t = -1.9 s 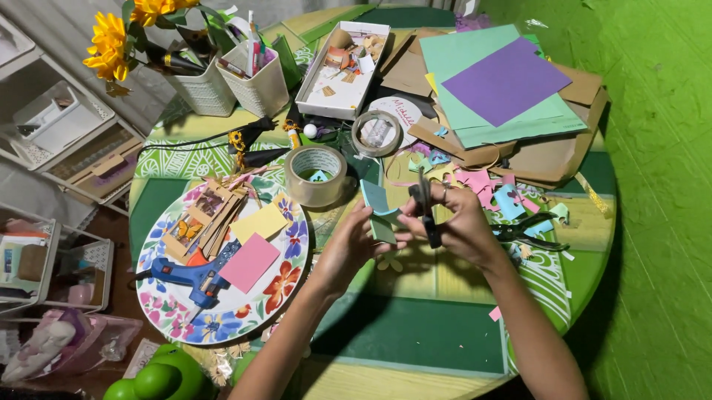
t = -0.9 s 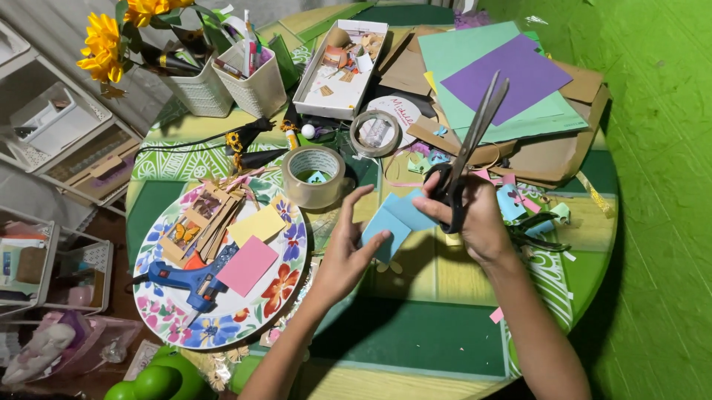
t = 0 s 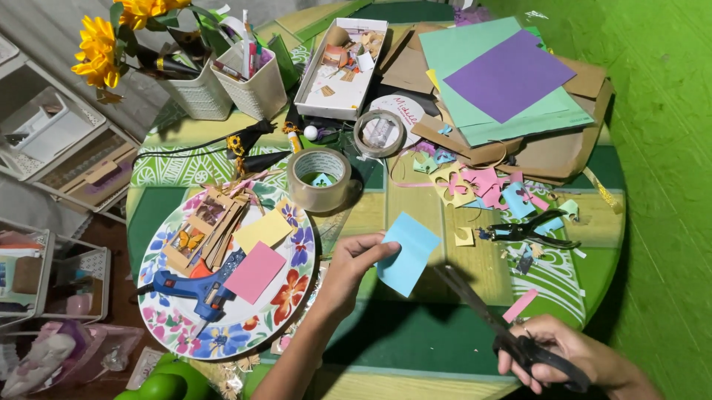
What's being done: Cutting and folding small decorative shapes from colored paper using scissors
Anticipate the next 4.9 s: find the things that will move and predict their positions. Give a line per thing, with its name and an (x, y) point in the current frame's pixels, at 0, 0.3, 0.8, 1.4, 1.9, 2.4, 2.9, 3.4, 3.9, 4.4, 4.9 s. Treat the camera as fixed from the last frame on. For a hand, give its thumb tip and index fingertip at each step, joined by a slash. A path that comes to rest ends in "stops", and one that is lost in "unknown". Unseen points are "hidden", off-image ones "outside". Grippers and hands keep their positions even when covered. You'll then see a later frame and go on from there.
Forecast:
black-handled scissors: (506, 336) (506, 336) (513, 337) (502, 333) (488, 331) (537, 300) (478, 276) (465, 257) (455, 244) stops
blue and green folded paper stack: (403, 264) (411, 278) (414, 292) (417, 293) (423, 301) (303, 258) (248, 264) stops
small blue paper piece: hidden hidden hidden hidden (447, 273) (318, 234) (365, 247) (474, 208) (470, 162) (476, 155) (471, 159)
left hand: (397, 246)/(399, 259) (403, 258)/(396, 276) (410, 271)/(398, 292) (411, 273)/(400, 294) (423, 283)/(394, 299) (297, 248)/(308, 259) (360, 243)/(361, 258) (472, 210)/(460, 200) (467, 171)/(459, 150) (473, 159)/(473, 146) (465, 159)/(465, 150)
right hand: (533, 372)/(501, 370) (529, 370)/(508, 369) (543, 372)/(524, 374) (518, 369)/(506, 368) (501, 363)/(493, 361) (545, 337)/(527, 339) (492, 308)/(494, 281) (468, 261)/(475, 258) (480, 172)/(476, 149) (498, 144)/(477, 130) (475, 148)/(471, 143)

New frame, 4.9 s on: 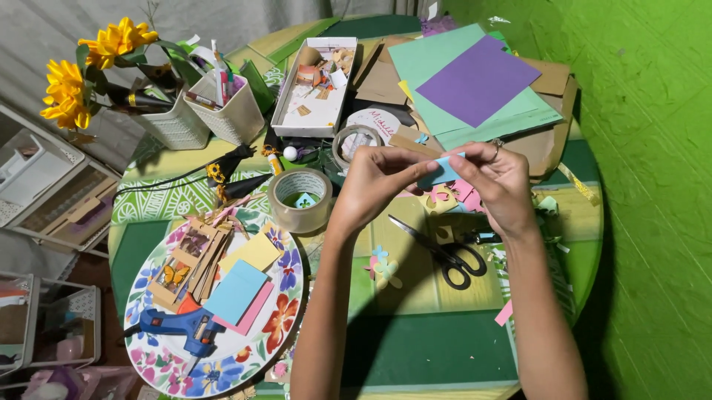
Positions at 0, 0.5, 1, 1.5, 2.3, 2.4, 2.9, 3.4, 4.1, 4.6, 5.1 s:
black-handled scissors: (438, 252) (438, 252) (438, 252) (438, 252) (438, 252) (438, 252) (438, 252) (438, 252) (438, 252) (440, 251) (475, 228)
small blue paper piece: (444, 170) (446, 173) (459, 149) (456, 169) (456, 169) (454, 163) (455, 162) (451, 147) (461, 160) (447, 133) (450, 135)
left hand: (438, 171)/(437, 161) (438, 175)/(437, 164) (446, 162)/(446, 149) (444, 169)/(450, 152) (452, 169)/(452, 157) (453, 167)/(454, 158) (452, 163)/(450, 156) (448, 159)/(444, 157) (457, 173)/(454, 165) (444, 147)/(438, 148) (447, 156)/(443, 153)
right hand: (446, 159)/(442, 154) (448, 157)/(448, 159) (449, 156)/(454, 155) (464, 164)/(461, 153) (456, 161)/(453, 157) (455, 162)/(454, 160) (454, 158)/(453, 166) (460, 160)/(465, 139) (463, 151)/(465, 157) (461, 275)/(464, 259) (481, 265)/(475, 236)

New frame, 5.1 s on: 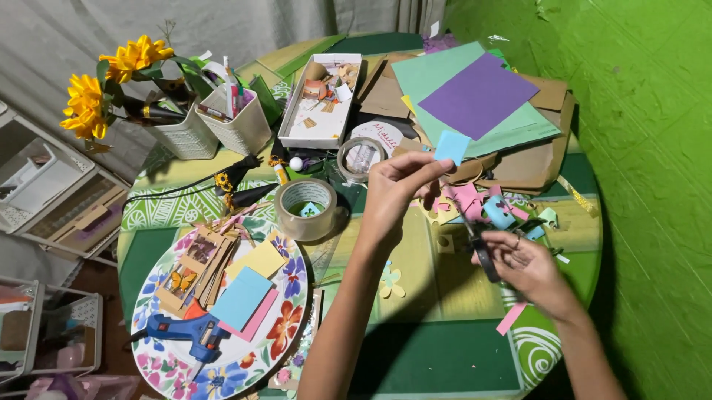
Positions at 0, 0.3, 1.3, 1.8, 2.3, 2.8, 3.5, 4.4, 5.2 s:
black-handled scissors: (476, 238) (494, 233) (489, 219) (485, 217) (489, 224) (493, 232) (492, 229) (494, 242) (491, 231)
small blue paper piece: (452, 148) (466, 156) (483, 163) (480, 161) (483, 177) (483, 187) (481, 180) (474, 191) (480, 184)
left hand: (449, 167)/(445, 165) (467, 175)/(461, 175) (484, 184)/(480, 179) (483, 181)/(479, 170) (481, 179)/(480, 173) (479, 188)/(483, 181) (471, 198)/(467, 177) (475, 198)/(478, 181) (482, 194)/(483, 189)
right hand: (482, 274)/(477, 246) (480, 277)/(469, 245) (465, 258)/(459, 240) (461, 259)/(458, 245) (463, 262)/(459, 248) (470, 271)/(459, 254) (478, 273)/(467, 254) (481, 278)/(468, 266) (469, 264)/(464, 257)

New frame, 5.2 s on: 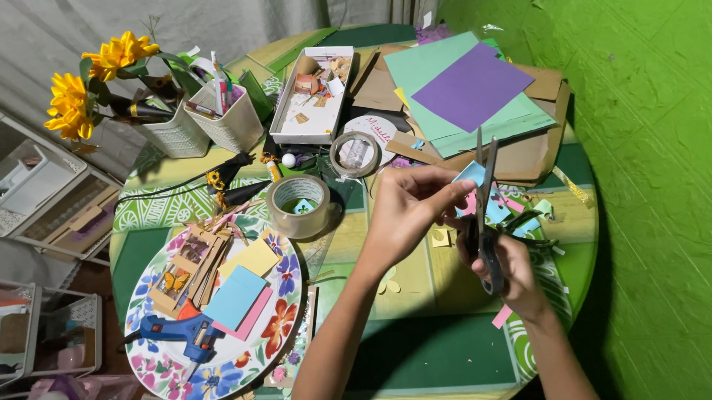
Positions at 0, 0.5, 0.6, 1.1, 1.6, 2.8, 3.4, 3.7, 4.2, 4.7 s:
black-handled scissors: (482, 224) (491, 219) (490, 217) (492, 223) (487, 237) (480, 237) (481, 239) (483, 239) (489, 225) (466, 251)
small blue paper piece: (471, 177) (490, 165) (493, 160) (495, 172) (471, 188) (459, 200) (457, 203) (458, 202) (456, 186) (462, 181)
left hand: (473, 187)/(474, 182) (497, 198)/(488, 178) (498, 184)/(491, 175) (491, 185)/(489, 183) (464, 201)/(470, 197) (456, 194)/(464, 190) (454, 197)/(462, 195) (455, 196)/(463, 194) (449, 187)/(457, 180) (456, 182)/(457, 174)
right hand: (461, 259)/(457, 251) (462, 256)/(456, 251) (458, 252)/(457, 246) (460, 255)/(474, 235) (476, 279)/(461, 254) (471, 284)/(452, 247) (478, 285)/(460, 253) (480, 282)/(470, 268) (480, 263)/(469, 240) (487, 275)/(486, 246)

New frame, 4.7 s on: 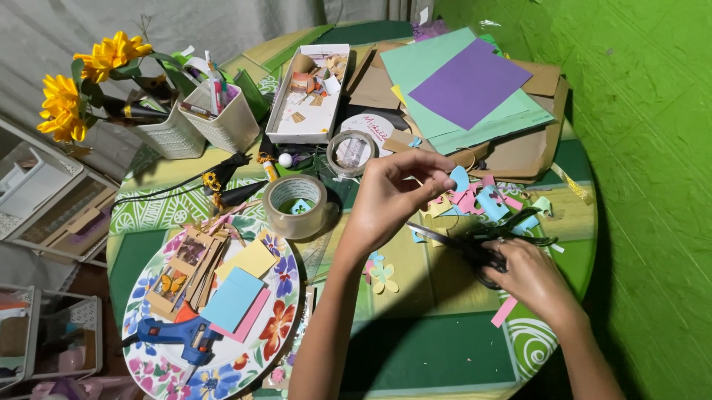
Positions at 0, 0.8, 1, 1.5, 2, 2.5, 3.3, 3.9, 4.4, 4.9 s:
small blue paper piece: (458, 179) (437, 158) (432, 158) (442, 162) (445, 163) (443, 154) (467, 189) (389, 281) stops
left hand: (453, 181)/(454, 172) (435, 169)/(444, 148) (434, 174)/(441, 151) (439, 175)/(447, 154) (424, 171)/(442, 162) (443, 178)/(442, 143) (382, 144)/(390, 145) (356, 137)/(368, 144) (407, 143)/(425, 185) (303, 53)/(321, 69)
right hand: (486, 273)/(485, 244) (441, 181)/(446, 158) (443, 185)/(444, 158) (454, 184)/(449, 159) (468, 160)/(454, 148) (449, 160)/(461, 163) (468, 193)/(468, 173) (396, 269)/(398, 243) (484, 284)/(482, 271) (480, 309)/(475, 297)

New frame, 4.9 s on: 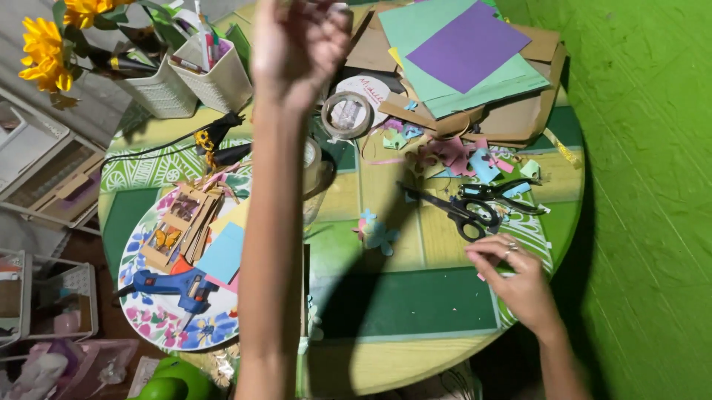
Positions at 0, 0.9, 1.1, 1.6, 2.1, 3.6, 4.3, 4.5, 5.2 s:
blue and green folded paper stack: (224, 252) (224, 252) (224, 252) (236, 241) (228, 235) (197, 267) (317, 268) (355, 268) (390, 265)
pink folded paper: (227, 283) (227, 283) (227, 283) (227, 283) (247, 247) (258, 228) (263, 232) stops
left hand: outside/(320, 3) (241, 257)/(218, 217) (252, 260)/(221, 217) (256, 263)/(230, 224) (248, 255)/(230, 222) (210, 286)/(221, 268) (314, 257)/(348, 258) (349, 254)/(386, 260) (387, 286)/(382, 236)
right hand: (470, 261)/(465, 250) (448, 297)/(438, 285) (450, 295)/(440, 284) (449, 294)/(440, 284) (450, 292)/(440, 283) (288, 230)/(280, 222) (363, 298)/(350, 284) (386, 297)/(379, 291) (432, 254)/(436, 249)

